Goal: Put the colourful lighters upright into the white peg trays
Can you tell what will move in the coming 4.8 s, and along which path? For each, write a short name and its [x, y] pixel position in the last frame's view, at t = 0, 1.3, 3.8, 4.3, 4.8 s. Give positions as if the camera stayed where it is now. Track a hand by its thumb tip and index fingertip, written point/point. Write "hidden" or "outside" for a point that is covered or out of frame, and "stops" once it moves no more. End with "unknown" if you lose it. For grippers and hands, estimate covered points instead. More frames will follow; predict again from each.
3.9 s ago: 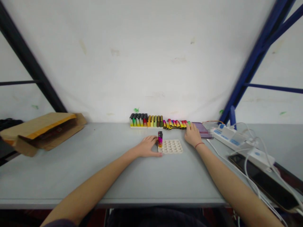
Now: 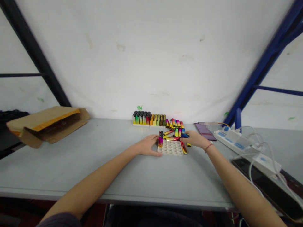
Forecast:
left hand: [161, 156]/[162, 140] [154, 154]/[157, 136] stops

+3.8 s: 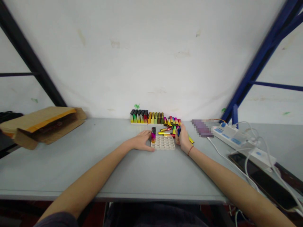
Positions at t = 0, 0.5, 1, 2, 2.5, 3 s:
blue and yellow lighter: hidden hidden [176, 132] [154, 139] stops
red and orange lighter: [188, 142] [188, 142] [188, 142] [188, 142] [183, 137] [179, 133]

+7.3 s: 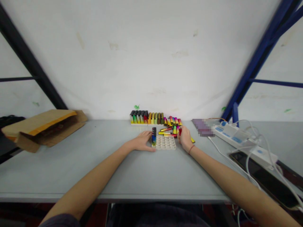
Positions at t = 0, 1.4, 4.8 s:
red and orange lighter: [180, 132] [154, 142] [154, 143]
right hand: [179, 128]/[177, 132] [159, 142]/[154, 137] unknown

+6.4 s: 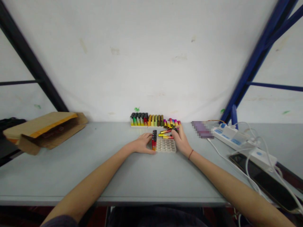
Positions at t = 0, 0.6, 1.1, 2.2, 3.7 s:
red and gold lighter: [168, 137] [168, 137] [168, 137] [171, 135] [180, 131]
right hand: [171, 131]/[172, 131] [161, 137]/[161, 133] [170, 134]/[165, 129] [174, 136]/[172, 134] [181, 123]/[179, 133]

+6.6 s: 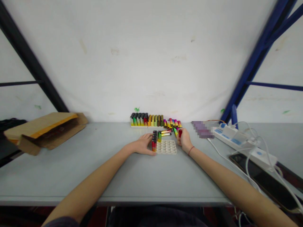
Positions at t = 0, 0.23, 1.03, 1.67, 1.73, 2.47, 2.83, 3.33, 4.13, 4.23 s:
red and gold lighter: [180, 134] [177, 131] [160, 138] stops
shiny gold lighter: [166, 134] [166, 134] [166, 134] [166, 134] [166, 134] [167, 134] [176, 132] [178, 133] stops
right hand: [180, 127]/[180, 135] [172, 129]/[172, 132] [161, 139]/[160, 136] [166, 134]/[161, 130] [170, 132]/[164, 128] [170, 137]/[172, 137] [176, 124]/[174, 125] [175, 127]/[174, 128] [180, 127]/[180, 135] [180, 128]/[180, 135]

